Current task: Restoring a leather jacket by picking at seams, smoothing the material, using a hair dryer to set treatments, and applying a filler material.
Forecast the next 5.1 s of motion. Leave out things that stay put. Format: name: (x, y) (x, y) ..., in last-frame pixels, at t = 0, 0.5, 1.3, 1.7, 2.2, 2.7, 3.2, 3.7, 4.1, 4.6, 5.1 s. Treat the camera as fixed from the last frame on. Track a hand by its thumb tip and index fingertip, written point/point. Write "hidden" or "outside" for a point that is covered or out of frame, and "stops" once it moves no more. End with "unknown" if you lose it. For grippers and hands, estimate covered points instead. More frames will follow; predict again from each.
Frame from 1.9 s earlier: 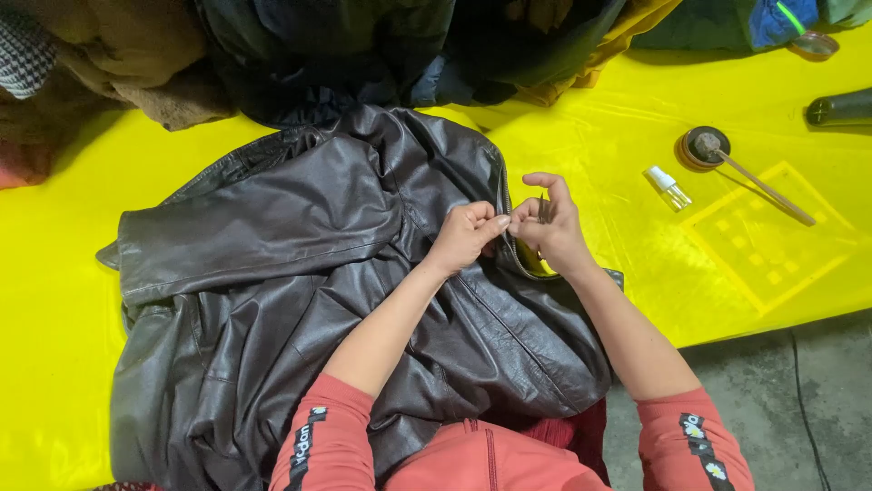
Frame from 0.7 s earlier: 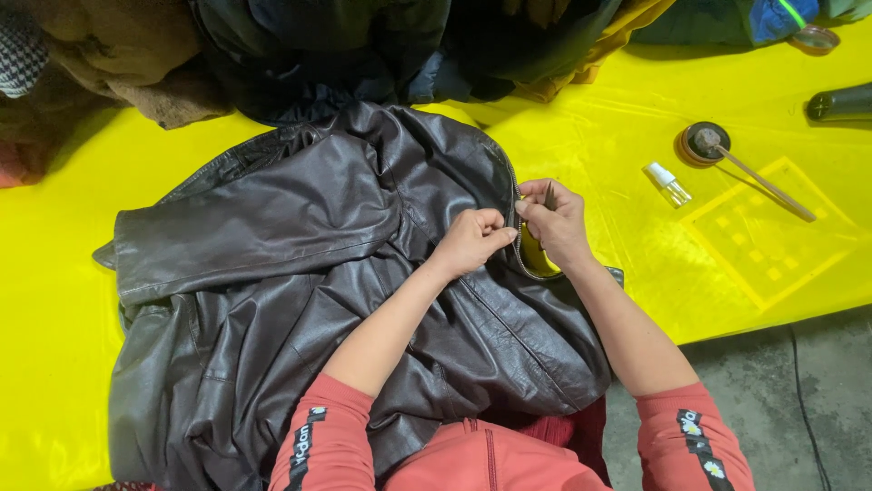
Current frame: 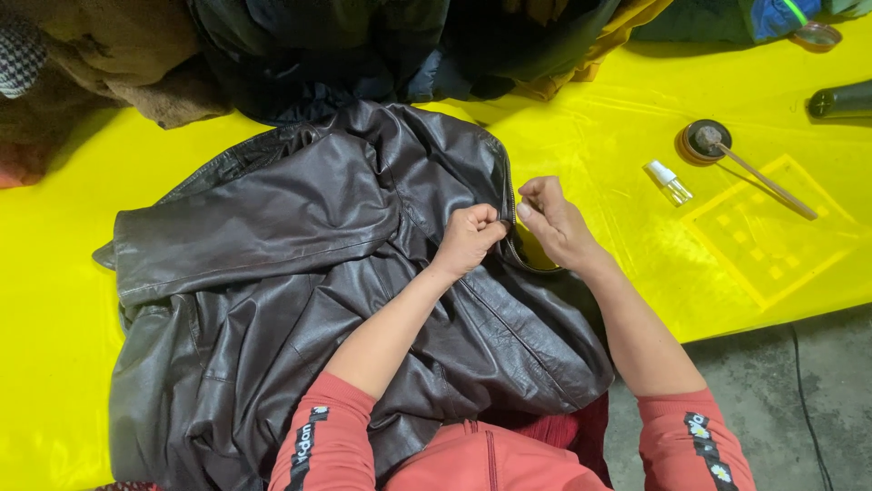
small pink thread snips: (539, 208) (526, 217) (536, 210) (540, 207) (546, 221) (552, 219) (565, 201) (577, 185) (560, 208) (565, 219) (533, 232)
left hand: (504, 230)/(503, 233) (507, 227)/(505, 232) (508, 225)/(504, 230) (510, 225)/(506, 231) (508, 220)/(503, 229) (511, 221)/(503, 222) (502, 209)/(500, 208) (508, 253)/(472, 183) (509, 253)/(470, 182) (456, 197)/(434, 165) (454, 195)/(435, 164)
right hand: (524, 205)/(525, 189) (513, 228)/(507, 206) (539, 195)/(530, 179) (517, 201)/(518, 206) (517, 240)/(511, 207) (525, 227)/(517, 195) (530, 202)/(533, 194) (570, 191)/(577, 173) (530, 196)/(524, 176) (531, 188)/(525, 172) (504, 208)/(486, 187)

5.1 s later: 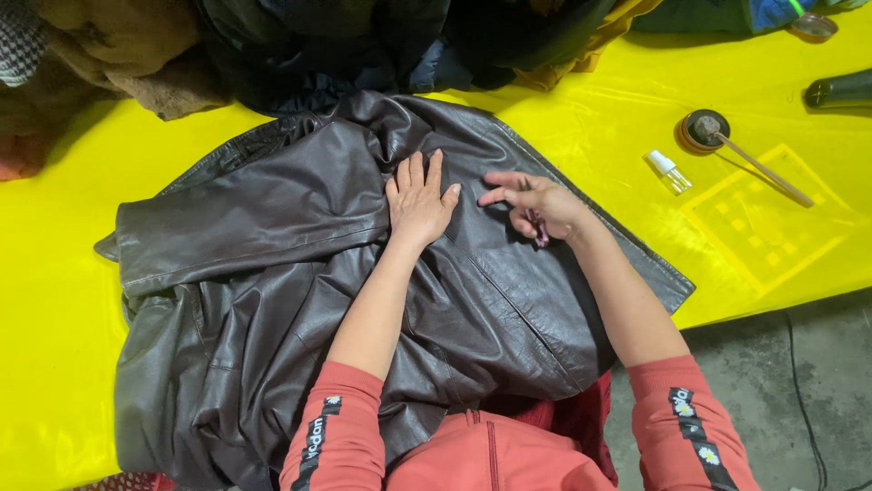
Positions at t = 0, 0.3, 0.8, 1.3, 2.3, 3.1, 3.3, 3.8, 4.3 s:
small pink thread snips: (535, 221) (552, 198) (552, 203) (524, 183) (515, 190) (509, 194) (520, 172) (583, 142) (613, 164)
left hand: (456, 185)/(436, 154) (454, 184)/(435, 153) (470, 198)/(444, 161) (483, 196)/(475, 192) (488, 192)/(487, 189) (496, 216)/(480, 157) (496, 227)/(468, 152) (501, 226)/(475, 160) (500, 225)/(473, 160)
right hand: (506, 196)/(488, 176) (538, 160)/(526, 146) (531, 198)/(522, 176) (519, 187)/(511, 163) (505, 197)/(503, 175) (491, 196)/(493, 179) (519, 174)/(522, 171) (570, 143)/(570, 119) (624, 160)/(641, 136)

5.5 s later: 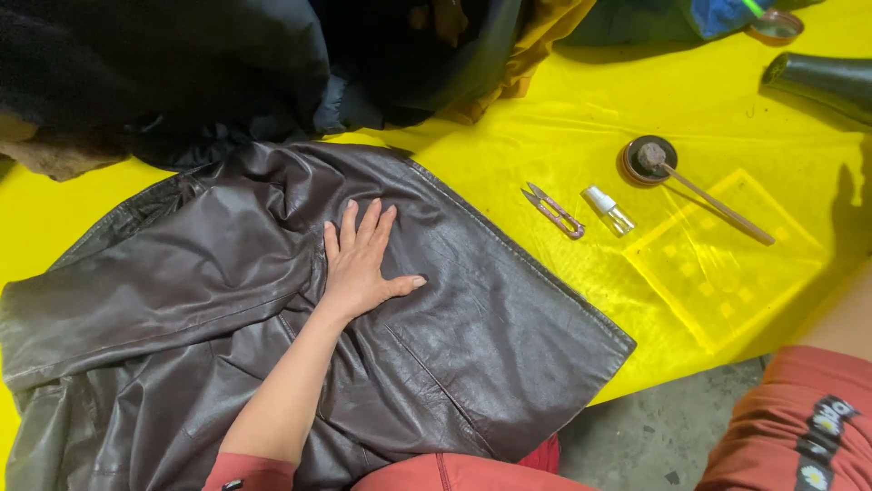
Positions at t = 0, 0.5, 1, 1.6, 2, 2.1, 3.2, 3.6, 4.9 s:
black hair dryer: (834, 85) (831, 87) (827, 90) (408, 348) (386, 395) (363, 414) (322, 422) (443, 331) hidden
left hand: (425, 285)/(392, 210) (423, 285)/(391, 211) (414, 269)/(381, 201) (447, 336)/(435, 256) (447, 333)/(443, 261) (412, 286)/(393, 220) (391, 270)/(376, 213) (458, 358)/(472, 292) (426, 321)/(420, 247)

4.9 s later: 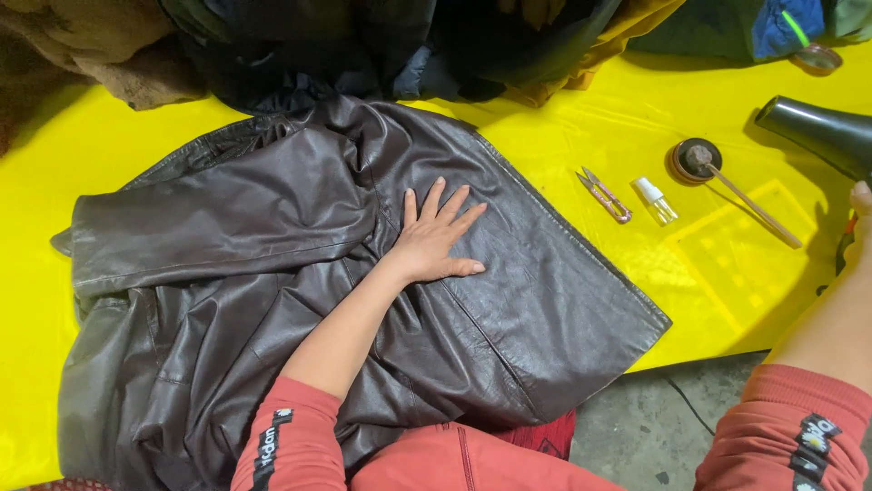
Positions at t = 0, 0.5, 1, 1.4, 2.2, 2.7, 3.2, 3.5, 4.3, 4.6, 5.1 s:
dark brown leather jacket: (327, 297) (327, 297) (328, 291) (320, 284) stops
wooden applicator stick with padded tip: (747, 200) (747, 200) (747, 200) (747, 200) (747, 200) (747, 200) (747, 200) (770, 233) (735, 215) (546, 254) (474, 278)
left hand: (485, 271)/(483, 205) (485, 266)/(483, 201) (485, 250)/(477, 189) (468, 218)/(464, 171) (452, 277)/(436, 200) (453, 285)/(437, 201) (453, 287)/(437, 203) (453, 286)/(437, 200) (453, 285)/(436, 199) (447, 295)/(436, 196) (442, 298)/(439, 200)

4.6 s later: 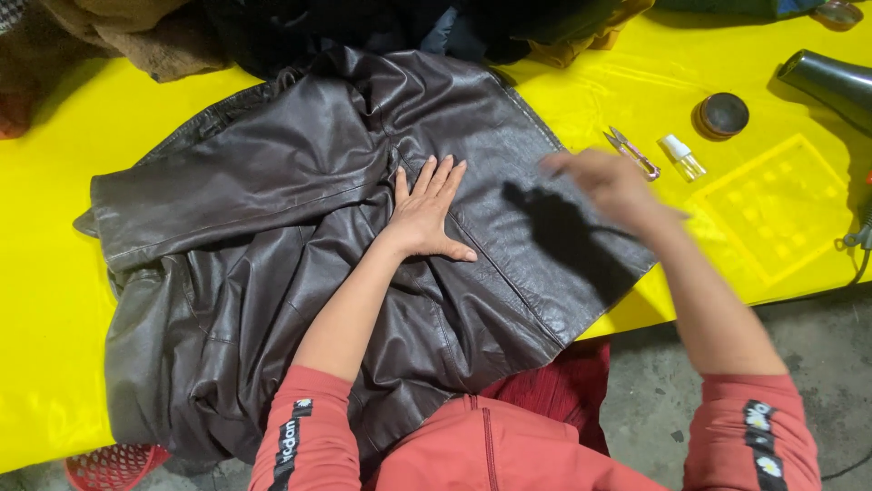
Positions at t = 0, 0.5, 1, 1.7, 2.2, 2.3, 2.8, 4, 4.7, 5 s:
wooden applicator stick with padded tip: (617, 191) (543, 220) (565, 220) (557, 208) (584, 226) (596, 243) (574, 217) (554, 214) (597, 173) (611, 213)
right hand: (571, 175)/(550, 160) (485, 219)/(457, 210) (508, 217)/(490, 201) (501, 201)/(486, 186) (529, 219)/(511, 205) (538, 248)/(517, 240) (520, 219)/(502, 207) (503, 204)/(485, 193) (550, 147)/(540, 127) (559, 202)/(544, 194)

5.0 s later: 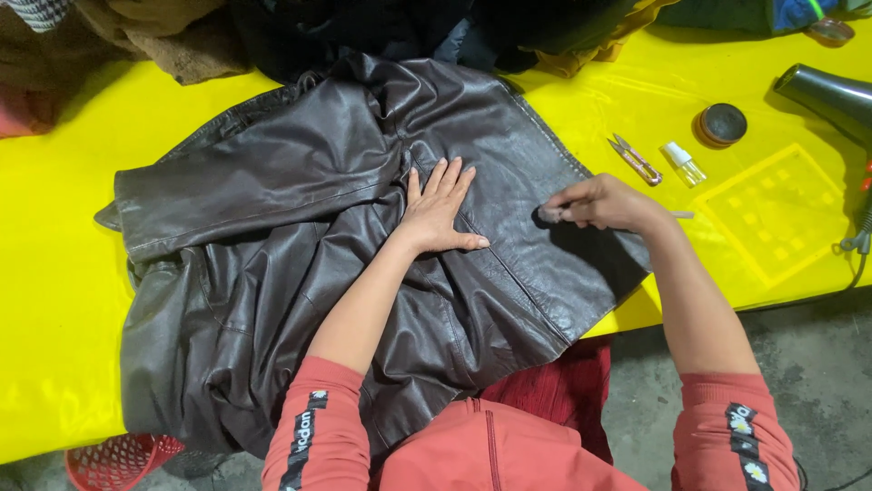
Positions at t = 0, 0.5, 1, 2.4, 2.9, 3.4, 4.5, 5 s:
wooden applicator stick with padded tip: (616, 214) (622, 244) (624, 251) (564, 211) (556, 219) (586, 252) (581, 211) (575, 188)
right hand: (565, 206)/(550, 198) (572, 228)/(561, 220) (573, 228)/(566, 217) (516, 191)/(506, 176) (497, 202)/(487, 186) (535, 229)/(526, 214) (531, 186)/(522, 174) (532, 163)/(519, 149)

